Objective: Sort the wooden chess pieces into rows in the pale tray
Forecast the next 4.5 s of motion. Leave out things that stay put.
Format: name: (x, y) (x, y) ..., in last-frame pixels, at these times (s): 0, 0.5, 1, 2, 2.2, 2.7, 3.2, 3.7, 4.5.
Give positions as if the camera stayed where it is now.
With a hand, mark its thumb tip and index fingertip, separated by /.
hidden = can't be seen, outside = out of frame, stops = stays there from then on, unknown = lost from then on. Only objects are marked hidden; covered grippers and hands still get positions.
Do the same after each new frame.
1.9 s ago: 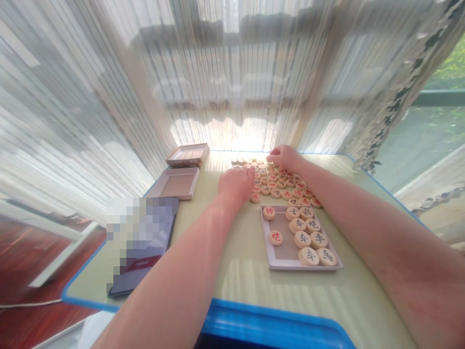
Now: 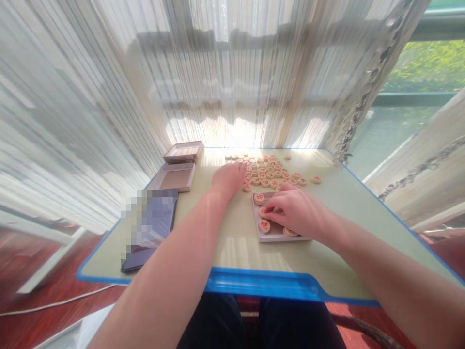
right hand: (266, 212)/(268, 215) (263, 209)/(265, 214) (262, 208)/(265, 213) (264, 217)/(266, 217) (265, 224)/(271, 227) (264, 219)/(263, 223) (266, 220)/(263, 226) (266, 219)/(267, 225) (281, 188)/(274, 189)

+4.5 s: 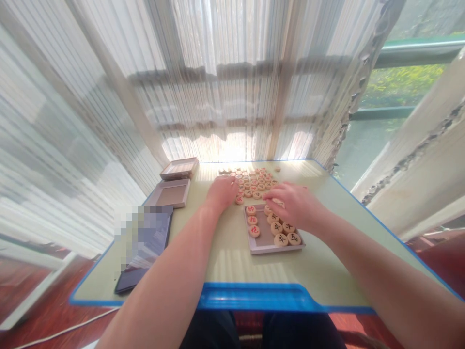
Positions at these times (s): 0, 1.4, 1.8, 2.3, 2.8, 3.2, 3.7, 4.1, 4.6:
round wooden chess piece with red marking: hidden hidden hidden hidden (261, 188) (262, 190) (261, 191) (260, 207) (251, 218)
left hand: (238, 180)/(238, 186) (252, 184)/(251, 189) (242, 185)/(246, 182) (240, 186)/(249, 184) (262, 188)/(265, 188) (263, 190)/(262, 191) (258, 191)/(262, 192) (248, 185)/(251, 191) (246, 186)/(243, 195)
right hand: (270, 200)/(265, 201) (279, 187)/(278, 185) (277, 186)/(279, 188) (276, 185)/(279, 185) (264, 185)/(267, 182) (263, 193)/(262, 183) (264, 197)/(261, 189) (262, 210)/(261, 204) (256, 225)/(256, 218)

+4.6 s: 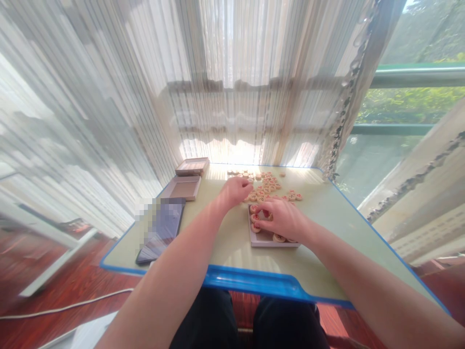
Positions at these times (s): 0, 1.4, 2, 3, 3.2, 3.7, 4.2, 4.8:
round wooden chess piece with red marking: (254, 215) (255, 215) (265, 214) hidden hidden hidden hidden hidden
left hand: (251, 186)/(247, 195) (250, 188)/(246, 196) (250, 189)/(245, 196) (244, 191)/(242, 198) (244, 191)/(242, 198) (243, 190)/(242, 196) (235, 193)/(240, 186) (240, 188)/(243, 186)
right hand: (257, 222)/(258, 216) (257, 217)/(255, 215) (268, 214)/(265, 219) (269, 215)/(262, 219) (269, 215)/(260, 219) (269, 213)/(261, 216) (292, 190)/(287, 184) (289, 193)/(285, 190)

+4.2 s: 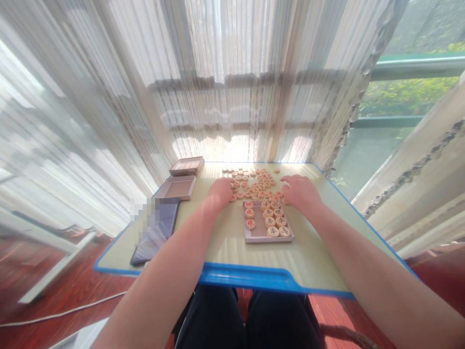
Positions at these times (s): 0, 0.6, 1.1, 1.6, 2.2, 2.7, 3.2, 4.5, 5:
left hand: (230, 192)/(235, 185) (235, 186)/(238, 184) (235, 186)/(240, 185) (235, 186)/(241, 187) stops
right hand: (286, 187)/(282, 181) (284, 189)/(280, 187) (276, 191)/(272, 191) (276, 190)/(273, 192) (275, 189)/(273, 189) (275, 189)/(271, 187) (280, 193)/(276, 191) (276, 193)/(273, 189) (275, 192)/(274, 189)

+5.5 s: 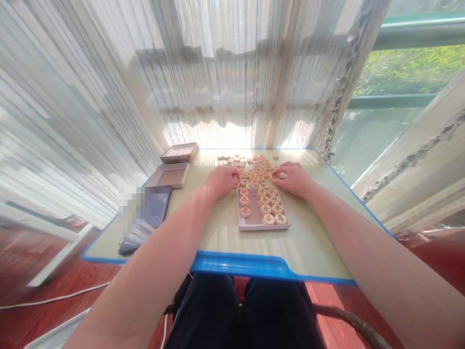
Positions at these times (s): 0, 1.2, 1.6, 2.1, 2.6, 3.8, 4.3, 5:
left hand: (235, 176)/(238, 178) (247, 171)/(248, 173) (231, 171)/(236, 175) (232, 170)/(237, 171) (230, 162)/(233, 164) (233, 175)/(234, 174) (240, 172)/(240, 165) (239, 173)/(242, 174)
right hand: (273, 179)/(272, 176) (265, 171)/(270, 172) (271, 178)/(272, 179) (273, 180)/(269, 178) (274, 173)/(273, 168) (272, 178)/(271, 178) stops

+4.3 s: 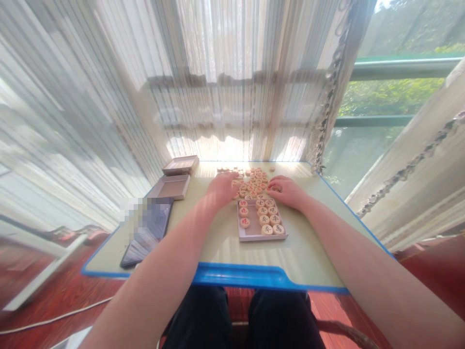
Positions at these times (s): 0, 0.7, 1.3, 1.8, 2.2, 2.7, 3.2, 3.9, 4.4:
left hand: (238, 184)/(238, 178) (238, 186)/(240, 187) (253, 181)/(251, 189) (256, 185)/(251, 190) (244, 177)/(243, 183) (234, 179)/(235, 179) (242, 178)/(245, 179) (230, 172)/(230, 179) (229, 172)/(228, 182)
right hand: (268, 191)/(268, 189) (268, 191)/(268, 190) (258, 192)/(255, 185) (258, 192)/(255, 185) (261, 188)/(260, 182) (269, 190)/(269, 186) (261, 175)/(257, 173) (249, 174)/(249, 174) (247, 178)/(250, 177)

